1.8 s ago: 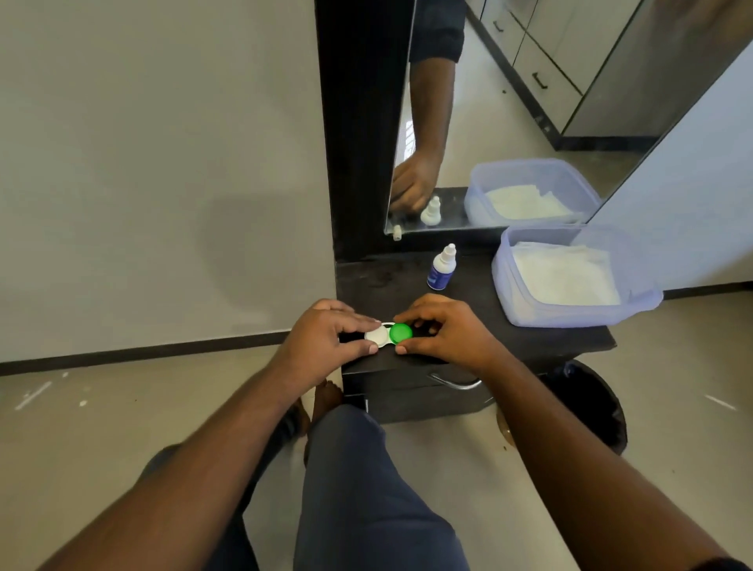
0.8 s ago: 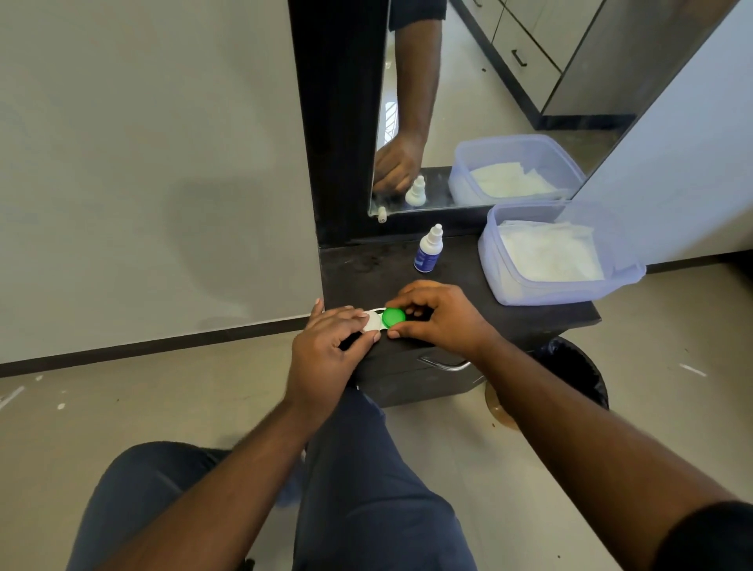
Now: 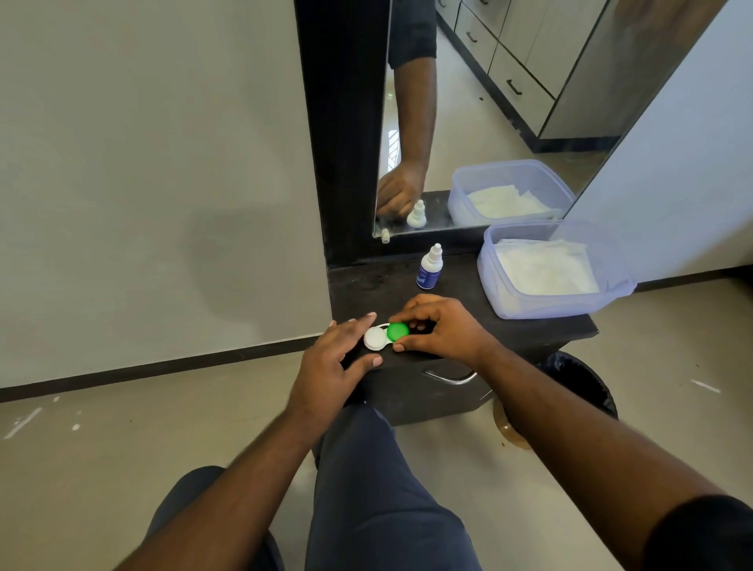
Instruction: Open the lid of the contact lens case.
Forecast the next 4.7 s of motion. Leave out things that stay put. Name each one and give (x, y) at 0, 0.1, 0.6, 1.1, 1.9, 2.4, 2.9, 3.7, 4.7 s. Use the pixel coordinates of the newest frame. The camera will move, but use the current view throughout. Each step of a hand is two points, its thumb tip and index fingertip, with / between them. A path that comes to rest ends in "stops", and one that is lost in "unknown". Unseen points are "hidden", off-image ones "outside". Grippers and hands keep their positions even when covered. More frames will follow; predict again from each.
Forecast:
translucent white lens case cap: (375, 339) (375, 339) (375, 337) (365, 301) stops
left hand: (380, 356)/(372, 306) (379, 356)/(364, 293) (376, 351)/(373, 315) (362, 290)/(362, 298) (387, 355)/(374, 317) (385, 351)/(377, 330) (385, 353)/(375, 336) stops
right hand: (396, 346)/(388, 318) (395, 347)/(387, 318) (395, 345)/(387, 316) (396, 345)/(388, 316) (394, 347)/(388, 318) (397, 343)/(388, 322) (390, 343)/(401, 326) (383, 332)/(405, 320) (395, 341)/(383, 325)

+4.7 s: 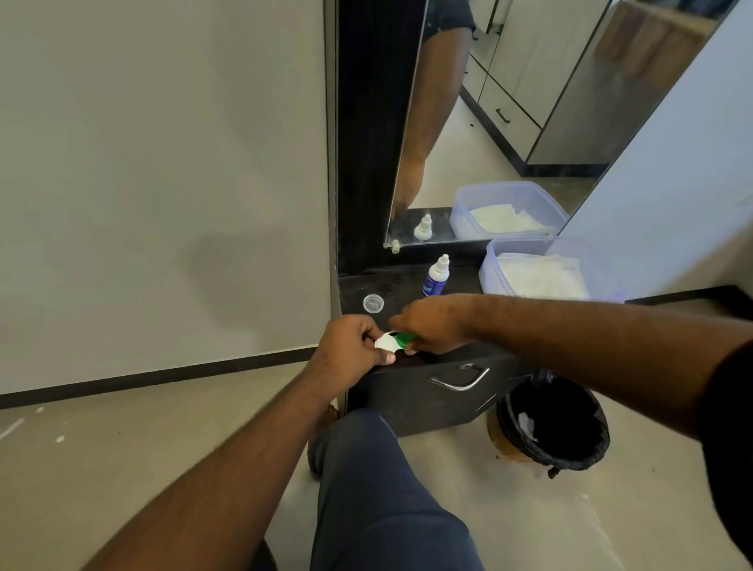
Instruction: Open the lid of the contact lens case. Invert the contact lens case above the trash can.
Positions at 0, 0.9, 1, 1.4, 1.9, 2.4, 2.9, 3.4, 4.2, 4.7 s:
white contact lens case: (393, 341) (397, 342) (398, 342) (397, 344) (398, 344) (400, 344) (416, 346) (563, 370) (638, 395) (614, 403)
green lens case cap: (405, 339) (408, 338) (409, 338) (408, 338) (414, 318) (402, 308) stops
left hand: (394, 360)/(385, 344) (398, 362)/(388, 344) (398, 362)/(388, 345) (398, 362)/(386, 347) (396, 364)/(387, 348) (396, 363)/(390, 346) (412, 366)/(404, 344) (553, 387)/(549, 357) (589, 363)/(603, 351) (566, 359)/(597, 349)
right hand: (404, 348)/(392, 332) (404, 348)/(403, 326) (412, 346)/(401, 329) (409, 347)/(390, 328) (418, 330)/(404, 306) (405, 321)/(402, 293) (448, 368)/(448, 332) (561, 384)/(569, 356) (630, 403)/(640, 391) (610, 409)/(614, 391)

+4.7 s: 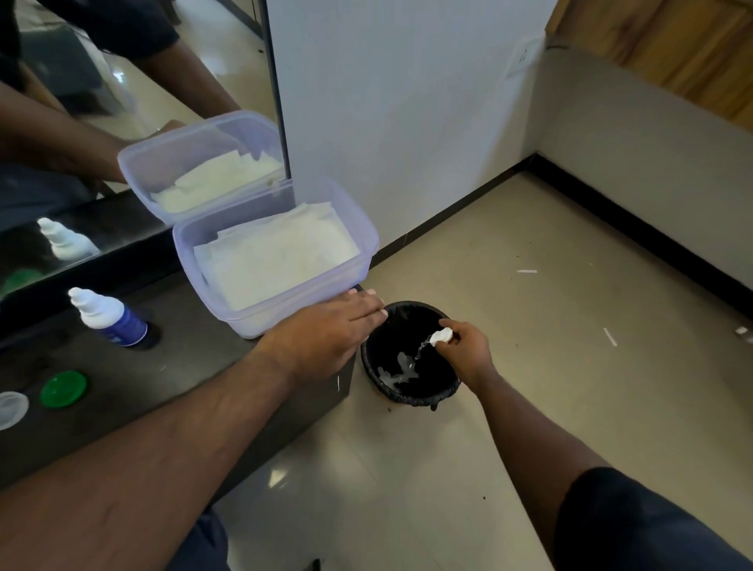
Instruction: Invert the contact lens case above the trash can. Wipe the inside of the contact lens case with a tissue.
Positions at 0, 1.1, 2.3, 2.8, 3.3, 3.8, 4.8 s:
white contact lens case: (442, 337) hidden (389, 354) (165, 453) (136, 430) (134, 420) (122, 423)
white tissue: hidden hidden hidden hidden hidden (242, 262) (190, 281)
left hand: (353, 337)/(381, 311) (351, 337)/(380, 314) (350, 341)/(366, 328) (146, 443)/(157, 431) (116, 427)/(119, 429) (114, 416)/(120, 415) (103, 421)/(106, 427)
right hand: (439, 345)/(440, 322) (418, 324)/(415, 311) (384, 381)/(387, 341) (161, 484)/(142, 434) (204, 272)/(209, 263) (257, 290)/(253, 282) (162, 238)/(185, 207)

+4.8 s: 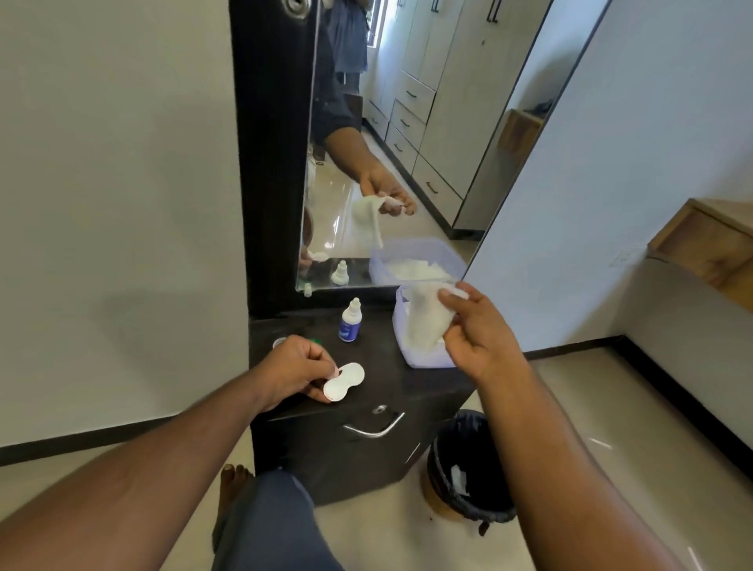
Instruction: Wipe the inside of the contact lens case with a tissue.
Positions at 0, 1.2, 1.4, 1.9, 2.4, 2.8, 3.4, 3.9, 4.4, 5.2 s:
white contact lens case: (344, 381) (322, 388) (323, 384) (320, 389) stops
white tissue: (429, 316) (369, 380) (376, 376) (327, 387) (316, 391) (311, 394) (305, 429) (349, 399) (315, 394) (306, 428)
left hand: (335, 375)/(336, 379) (313, 381)/(311, 384) (314, 378)/(313, 382) (313, 384)/(313, 384) (307, 384)/(311, 384) (316, 380)/(318, 382) (311, 384)/(308, 385) (316, 383)/(312, 382) (313, 383)/(312, 382) (310, 388)/(305, 387)
right hand: (435, 290)/(441, 281) (373, 357)/(371, 346) (378, 355)/(377, 347) (335, 401)/(320, 387) (327, 403)/(315, 400) (331, 414)/(318, 411) (315, 402)/(325, 407) (347, 385)/(360, 359) (330, 396)/(322, 389) (313, 406)/(307, 402)

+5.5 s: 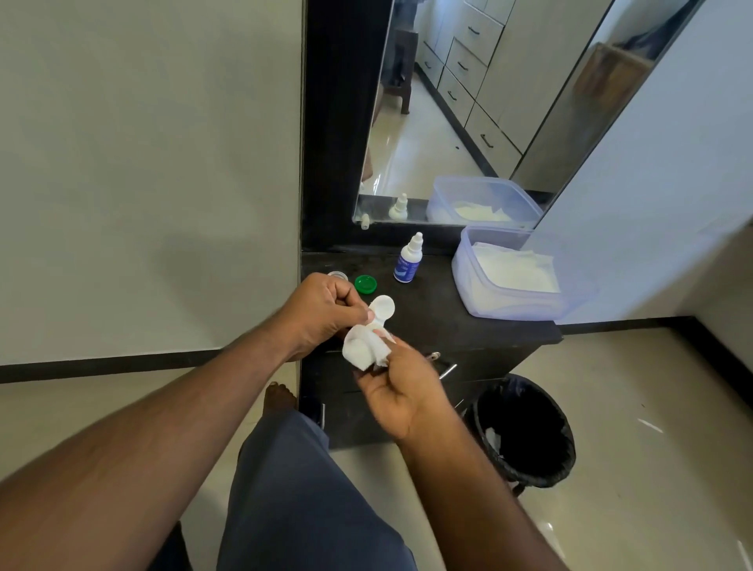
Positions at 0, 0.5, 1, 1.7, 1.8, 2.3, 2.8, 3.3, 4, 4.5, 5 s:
white contact lens case: (376, 317) (378, 317) (379, 321) (380, 324) (379, 323) (376, 317) (378, 321) (377, 329) (378, 335) (374, 338) (373, 343)
white tissue: (366, 347) (430, 336) (373, 328) (376, 335) (374, 335) (345, 360) (412, 354) (384, 317) (387, 321) (404, 339) (418, 353)
left hand: (367, 321)/(363, 322) (372, 316)/(366, 316) (373, 315)/(372, 317) (373, 321)/(370, 319) (371, 322)/(366, 321) (367, 317)/(364, 317) (369, 321)/(362, 321) (369, 324)/(373, 322) (367, 329)/(370, 328) (371, 327)/(374, 327) (370, 329)/(379, 331)
right hand: (368, 327)/(360, 317) (439, 322)/(445, 299) (396, 335)/(383, 326) (391, 354)/(382, 337) (387, 353)/(379, 339) (361, 337)/(348, 332) (419, 341)/(423, 320) (411, 344)/(388, 316) (408, 344)/(394, 327) (396, 338)/(392, 319) (427, 343)/(395, 325)

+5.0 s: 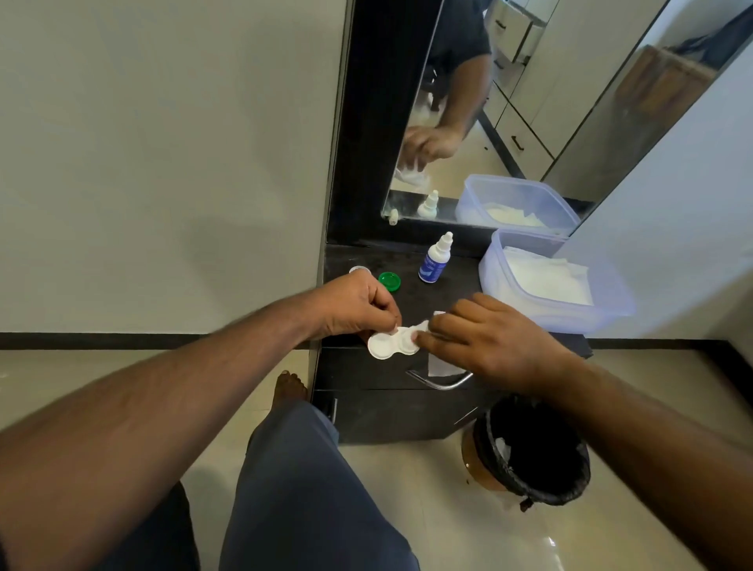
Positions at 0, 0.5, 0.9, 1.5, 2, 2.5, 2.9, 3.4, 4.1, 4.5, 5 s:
white tissue: (440, 357) (433, 361) (414, 369) (458, 354) (425, 360) (420, 366) (421, 344) (421, 364) (413, 371) (415, 366) (407, 361)
right hand: (450, 346)/(419, 326) (438, 340)/(410, 334) (416, 368)/(405, 348) (459, 336)/(459, 318) (425, 343)/(409, 336) (429, 359)/(410, 342) (417, 343)/(410, 330) (412, 353)/(403, 336) (409, 337)/(412, 340) (406, 330)/(410, 327) (399, 318)/(400, 317)

